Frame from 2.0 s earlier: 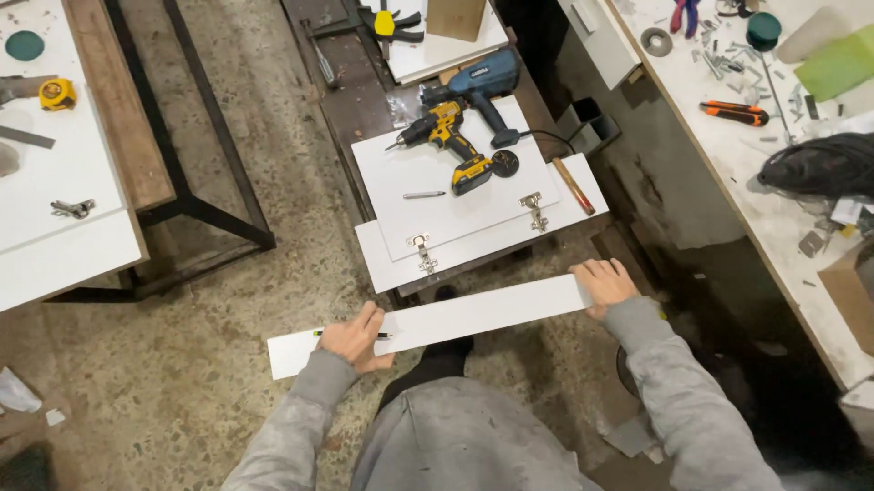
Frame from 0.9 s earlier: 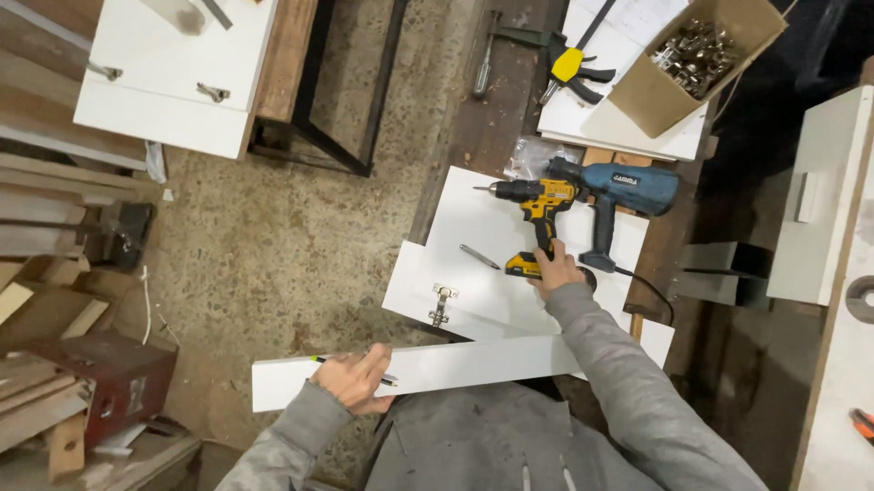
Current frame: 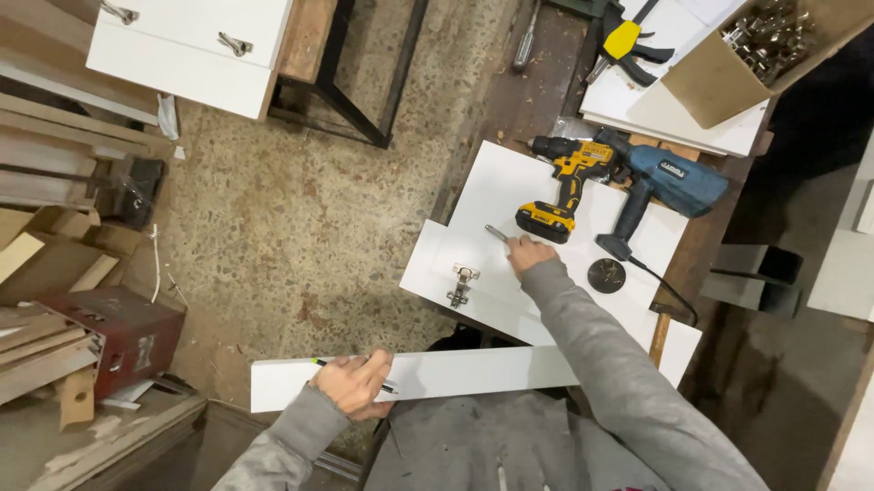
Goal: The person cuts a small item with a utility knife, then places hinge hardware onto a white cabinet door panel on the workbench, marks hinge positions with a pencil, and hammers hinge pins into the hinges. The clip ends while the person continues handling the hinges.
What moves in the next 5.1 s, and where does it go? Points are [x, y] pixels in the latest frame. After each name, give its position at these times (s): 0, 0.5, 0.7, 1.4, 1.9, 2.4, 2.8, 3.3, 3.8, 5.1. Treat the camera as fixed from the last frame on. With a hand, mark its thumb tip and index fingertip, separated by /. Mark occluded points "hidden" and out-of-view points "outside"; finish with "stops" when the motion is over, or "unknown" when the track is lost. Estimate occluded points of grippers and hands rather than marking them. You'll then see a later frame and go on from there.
long white board strip: [430, 372] [426, 367] [435, 363] [445, 354] [440, 342] [427, 335] [436, 325] [512, 278] [527, 249] [544, 242]
black pencil with green end: [355, 375] [345, 364] [358, 354] [376, 336] [373, 319] [363, 311] [366, 300] [462, 240] [471, 206] [484, 206]
steel center punch: [503, 239] [554, 262] [664, 262] [665, 234] [660, 327] hidden hidden hidden hidden [653, 321]
round black dish of screws: [606, 276] [606, 276] [606, 276] [606, 276] [606, 276] [607, 271] [629, 290] [665, 282] [622, 188] [639, 184]
left hand: [386, 405]/[384, 361] [378, 393]/[376, 348] [388, 381]/[389, 342] [406, 365]/[411, 324] [404, 352]/[412, 307] [387, 343]/[398, 302] [391, 332]/[398, 295] [475, 282]/[482, 242] [482, 245]/[492, 208] [511, 229]/[516, 184]
right hand: [509, 257]/[515, 248] [570, 284]/[577, 270] [660, 277]/[674, 273] [665, 250]/[676, 240] [656, 341]/[667, 346] [581, 281]/[627, 276] [607, 298]/[651, 286] [642, 295]/[688, 272] [605, 205]/[639, 172] [625, 350]/[646, 340]

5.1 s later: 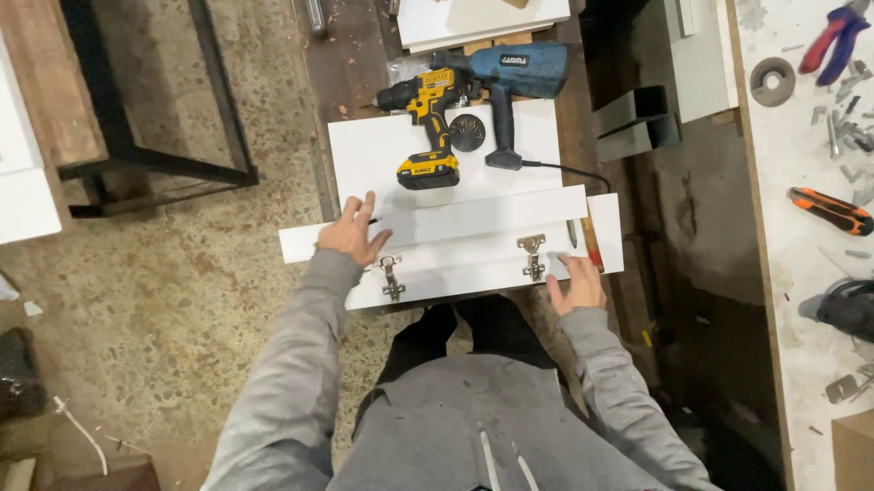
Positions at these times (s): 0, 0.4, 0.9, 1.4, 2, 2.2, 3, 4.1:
black pencil with green end: [352, 229] [486, 311] [593, 310] [598, 335] hidden hidden [575, 250] hidden
left hand: [390, 234]/[368, 192] [492, 331]/[478, 272] [492, 294]/[490, 218] [480, 269]/[488, 209] [481, 265]/[488, 206] [480, 267]/[487, 207] [473, 266]/[489, 209] [490, 267]/[483, 210]
right hand: [551, 276]/[561, 256] [494, 314]/[497, 302] [615, 301]/[611, 299] [604, 313]/[598, 311] [549, 267]/[544, 236] [550, 260]/[542, 239] [550, 256]/[544, 243] [401, 264]/[410, 230]

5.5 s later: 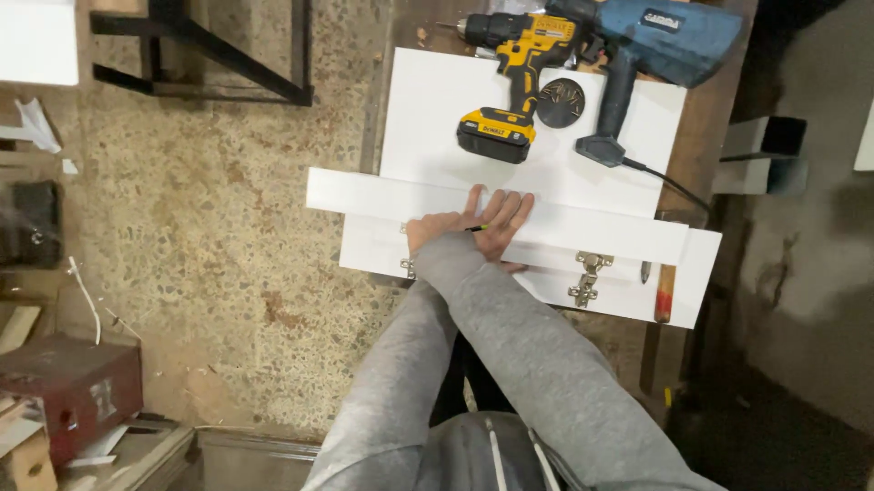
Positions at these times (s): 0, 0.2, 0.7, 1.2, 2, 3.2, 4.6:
black pencil with green end: [457, 229] [458, 229] [536, 284] [638, 355] [708, 292] [666, 272] [663, 268]
left hand: [515, 272]/[528, 200] [521, 269]/[532, 190] [528, 263]/[538, 189] [530, 264]/[538, 185] [535, 264]/[544, 184] stops
right hand: [421, 236]/[426, 238] [416, 229]/[420, 234] [592, 314]/[571, 282] [650, 331]/[664, 318] [683, 282]/[674, 276] [659, 273]/[660, 265] [654, 270]/[651, 260]

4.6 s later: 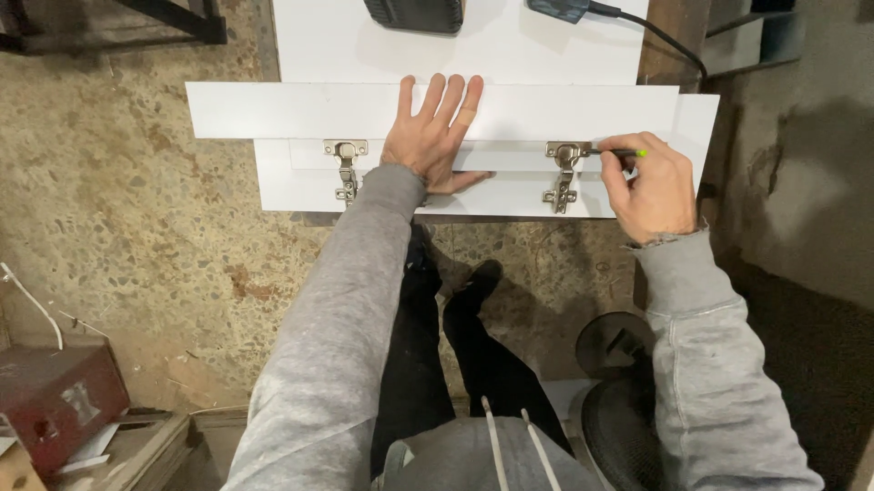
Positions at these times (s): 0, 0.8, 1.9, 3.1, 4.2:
black pencil with green end: [616, 151] [643, 148] [619, 159] [582, 158] [573, 155]
right hand: [605, 155]/[602, 145] [649, 152]/[643, 148] [617, 164]/[617, 148] [581, 163]/[580, 152] [570, 160]/[573, 147]

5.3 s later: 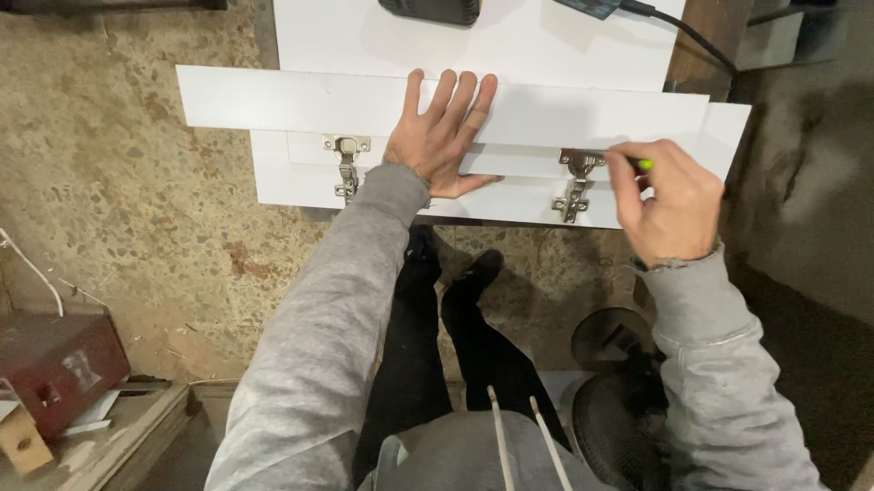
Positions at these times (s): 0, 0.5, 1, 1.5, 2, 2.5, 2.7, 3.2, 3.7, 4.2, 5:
long white board strip: [442, 112] [445, 114] [462, 105] [451, 100] [452, 98] [442, 102] [456, 102] [449, 100] [470, 104] [455, 112] [465, 111]
black pencil with green end: [625, 161] [480, 136] [358, 167] [357, 164] [362, 158] [363, 159] [368, 156] [369, 159] [352, 149] [336, 167] [337, 171]
left hand: [496, 181]/[486, 78] [506, 184]/[493, 80] [450, 75]/[510, 52] [442, 73]/[485, 75] [440, 75]/[485, 56] [438, 90]/[469, 62] [470, 74]/[471, 65] [436, 104]/[479, 54] [531, 157]/[536, 129] [434, 133]/[432, 117] [442, 141]/[434, 125]
right hand: [612, 154]/[617, 154] [493, 143]/[486, 123] [366, 179]/[361, 162] [367, 174]/[357, 158] [376, 165]/[366, 149] [374, 169]/[363, 153] [384, 165]/[372, 148] [380, 168]/[373, 155] [369, 142]/[358, 137] [352, 172]/[337, 160] [353, 177]/[337, 166]

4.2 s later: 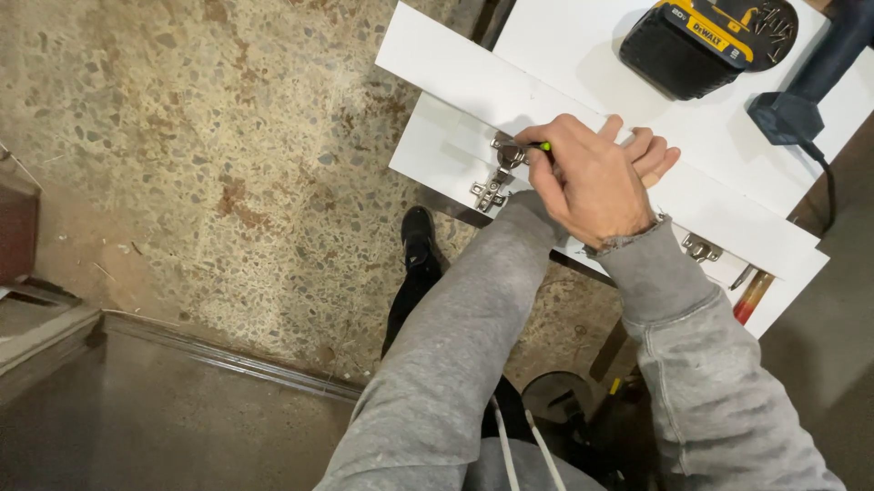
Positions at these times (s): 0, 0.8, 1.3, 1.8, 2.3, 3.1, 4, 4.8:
long white board strip: [595, 146] [601, 150] [596, 151] [602, 149] [569, 121] stops
black pencil with green end: [526, 145] [521, 148] [523, 148] [521, 149] [637, 101] [560, 21] stops
metal cabinet hinge: [500, 175] [500, 175] [500, 175] [500, 175] [500, 175] [500, 175] [444, 128] [374, 131]
metal cabinet hinge: [698, 252] [698, 252] [698, 252] [698, 252] [698, 252] [698, 252] [636, 244] [675, 279]
left hand: [557, 154]/[567, 140] [558, 164]/[561, 147] [548, 158]/[551, 141] [565, 144]/[593, 116] [606, 230]/[640, 152] [581, 213]/[612, 168] [460, 161]/[429, 131] [387, 154]/[369, 145]
right hand: [535, 156]/[525, 138] [528, 161]/[518, 143] [532, 160]/[524, 144] [526, 161]/[518, 143] [655, 108]/[656, 99] [582, 72]/[594, 48] [622, 247]/[653, 257] [664, 278]/[678, 290]

